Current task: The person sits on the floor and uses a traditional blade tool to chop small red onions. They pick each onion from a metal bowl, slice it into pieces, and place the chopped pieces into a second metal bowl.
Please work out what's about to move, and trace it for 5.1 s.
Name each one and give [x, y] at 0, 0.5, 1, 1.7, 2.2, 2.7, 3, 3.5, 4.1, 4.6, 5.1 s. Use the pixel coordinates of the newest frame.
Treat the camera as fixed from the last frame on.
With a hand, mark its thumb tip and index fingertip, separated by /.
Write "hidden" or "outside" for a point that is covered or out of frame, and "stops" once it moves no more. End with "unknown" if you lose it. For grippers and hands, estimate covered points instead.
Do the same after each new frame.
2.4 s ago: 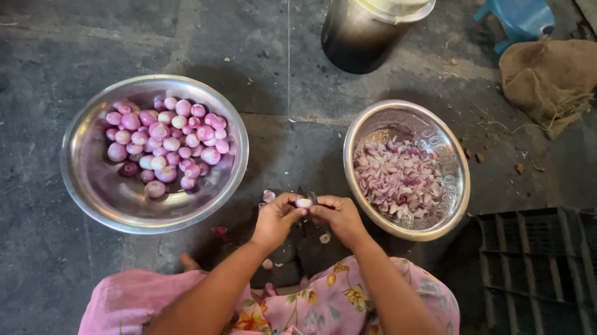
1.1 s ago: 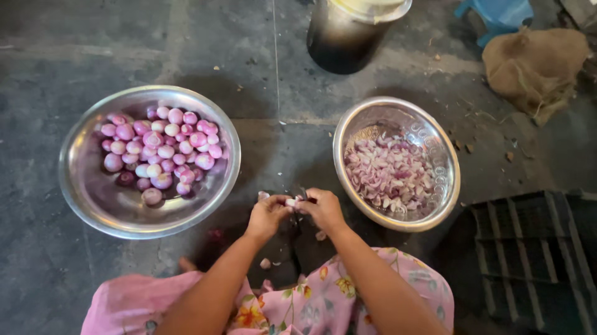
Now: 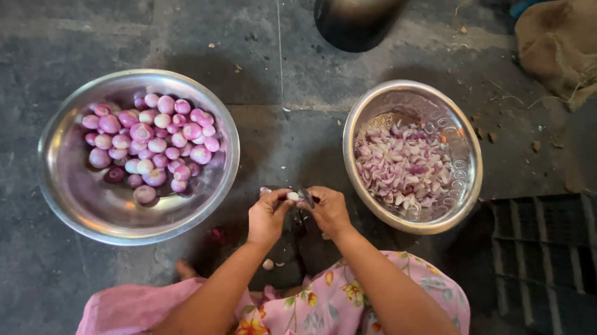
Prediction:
left hand: [291, 203]/[289, 194] [294, 200]/[296, 192] [292, 199]/[294, 192] [297, 200]/[298, 190] [293, 195]/[295, 191] [297, 199]/[299, 190] [294, 197]/[297, 192] [297, 191]/[299, 188] [296, 196]/[297, 190] stops

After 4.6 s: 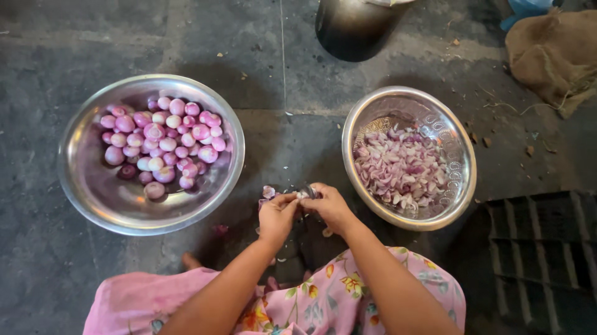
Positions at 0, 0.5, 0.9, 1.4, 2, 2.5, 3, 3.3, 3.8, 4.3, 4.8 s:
small peeled red onion: [301, 195] [304, 194] [300, 194] [299, 194] [300, 213] [301, 208] [301, 195] [299, 193] [292, 194] [298, 193] [291, 193]
left hand: [297, 200]/[299, 195] [300, 200]/[300, 194] [297, 200]/[297, 195] [295, 197]/[296, 193] [302, 212]/[300, 208] [304, 211]/[306, 201] [301, 201]/[300, 187] [298, 199]/[296, 186] [291, 196]/[291, 188] [298, 197]/[298, 187] [294, 192]/[297, 190]
right hand: [303, 201]/[302, 197] [307, 197]/[304, 194] [305, 197]/[303, 193] [304, 195]/[302, 190] [304, 204]/[303, 204] [381, 183]/[395, 159] [311, 203]/[306, 193] [309, 202]/[306, 193] [301, 199]/[302, 193] stops

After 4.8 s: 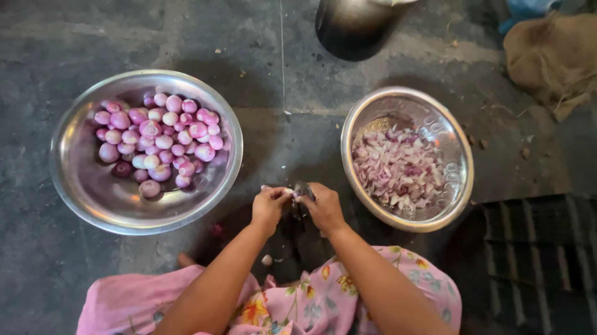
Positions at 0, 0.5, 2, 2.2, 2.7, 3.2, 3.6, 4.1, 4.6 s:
small peeled red onion: [289, 192] [297, 193] [294, 196] [296, 194] stops
left hand: [292, 191]/[295, 189] [295, 198]/[296, 188] [291, 198]/[293, 198] [293, 191]/[296, 190] [293, 199]/[293, 190] [295, 207]/[295, 199] [292, 203]/[292, 197] stops

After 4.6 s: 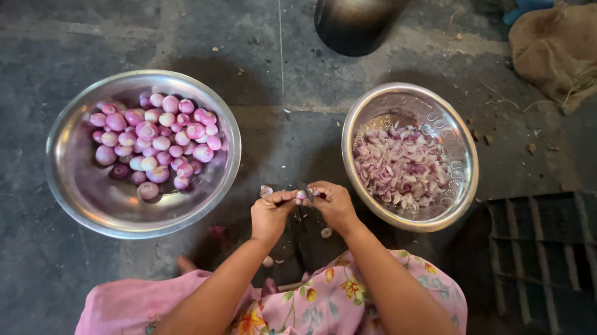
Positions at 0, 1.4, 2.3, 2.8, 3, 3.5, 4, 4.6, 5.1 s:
small peeled red onion: [301, 195] [300, 191] [322, 192] hidden hidden hidden hidden hidden hidden
round peeled red onion: [158, 174] [158, 174] [158, 174] hidden hidden hidden [273, 186] [304, 206] [305, 205]
left hand: [295, 199]/[297, 192] [296, 196]/[295, 189] [314, 202]/[317, 197] [169, 158]/[170, 158] [161, 165]/[149, 161] [179, 171]/[160, 170] [272, 197]/[276, 166] [301, 219]/[296, 195] [302, 217]/[298, 189]
right hand: [303, 201]/[302, 194] [304, 196]/[303, 190] [315, 202]/[314, 196] [398, 155]/[401, 147] [376, 160]/[378, 150] [354, 167]/[353, 159] [331, 201]/[325, 192] [313, 219]/[309, 196] [313, 222]/[306, 193]

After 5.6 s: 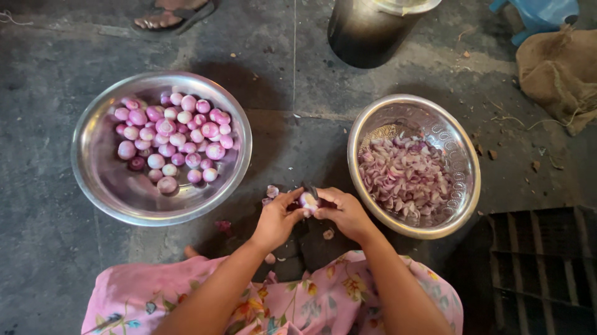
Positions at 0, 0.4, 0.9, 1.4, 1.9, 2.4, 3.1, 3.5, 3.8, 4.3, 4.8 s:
round peeled red onion: [309, 203] [305, 198] [301, 198] [301, 194] [296, 191] [296, 187] [296, 187] [295, 193] [295, 196] [312, 195] [311, 212]
left hand: [307, 212]/[301, 190] [304, 207]/[298, 188] [300, 205]/[297, 190] [300, 200]/[293, 183] [300, 198]/[293, 180] [300, 192]/[293, 174] [300, 192]/[295, 177] [298, 195]/[295, 184] [291, 190]/[297, 184] [295, 195]/[296, 197] [311, 219]/[312, 207]
right hand: [317, 216]/[309, 197] [312, 212]/[304, 193] [307, 208]/[300, 195] [308, 200]/[305, 184] [307, 199]/[305, 181] [306, 192]/[307, 175] [308, 191]/[306, 181] [307, 191]/[304, 183] [311, 191]/[305, 183] [317, 201]/[311, 186] [320, 220]/[315, 200]

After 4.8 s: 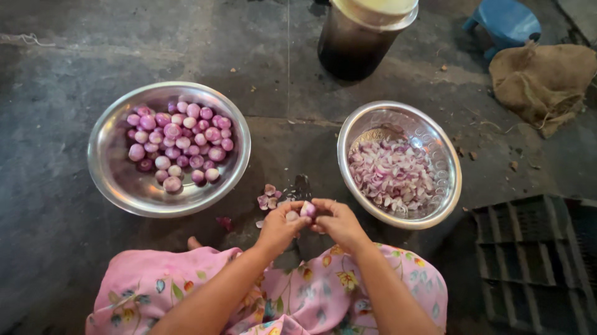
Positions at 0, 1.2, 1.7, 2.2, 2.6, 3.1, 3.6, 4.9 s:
round peeled red onion: [307, 211] [299, 196] [298, 197] [293, 198] [288, 202] [297, 198] [289, 199] [290, 200]
left hand: [307, 218]/[308, 207] [299, 207]/[297, 180] [295, 204]/[297, 181] [291, 204]/[291, 188] [290, 206]/[291, 200] [296, 204]/[295, 192] [289, 204]/[290, 199] [292, 204]/[296, 203]
right hand: [316, 219]/[311, 202] [309, 204]/[306, 193] [308, 203]/[306, 196] [302, 203]/[304, 197] [300, 202]/[301, 198] [304, 208]/[302, 200] [298, 205]/[300, 198] [297, 203]/[299, 193]

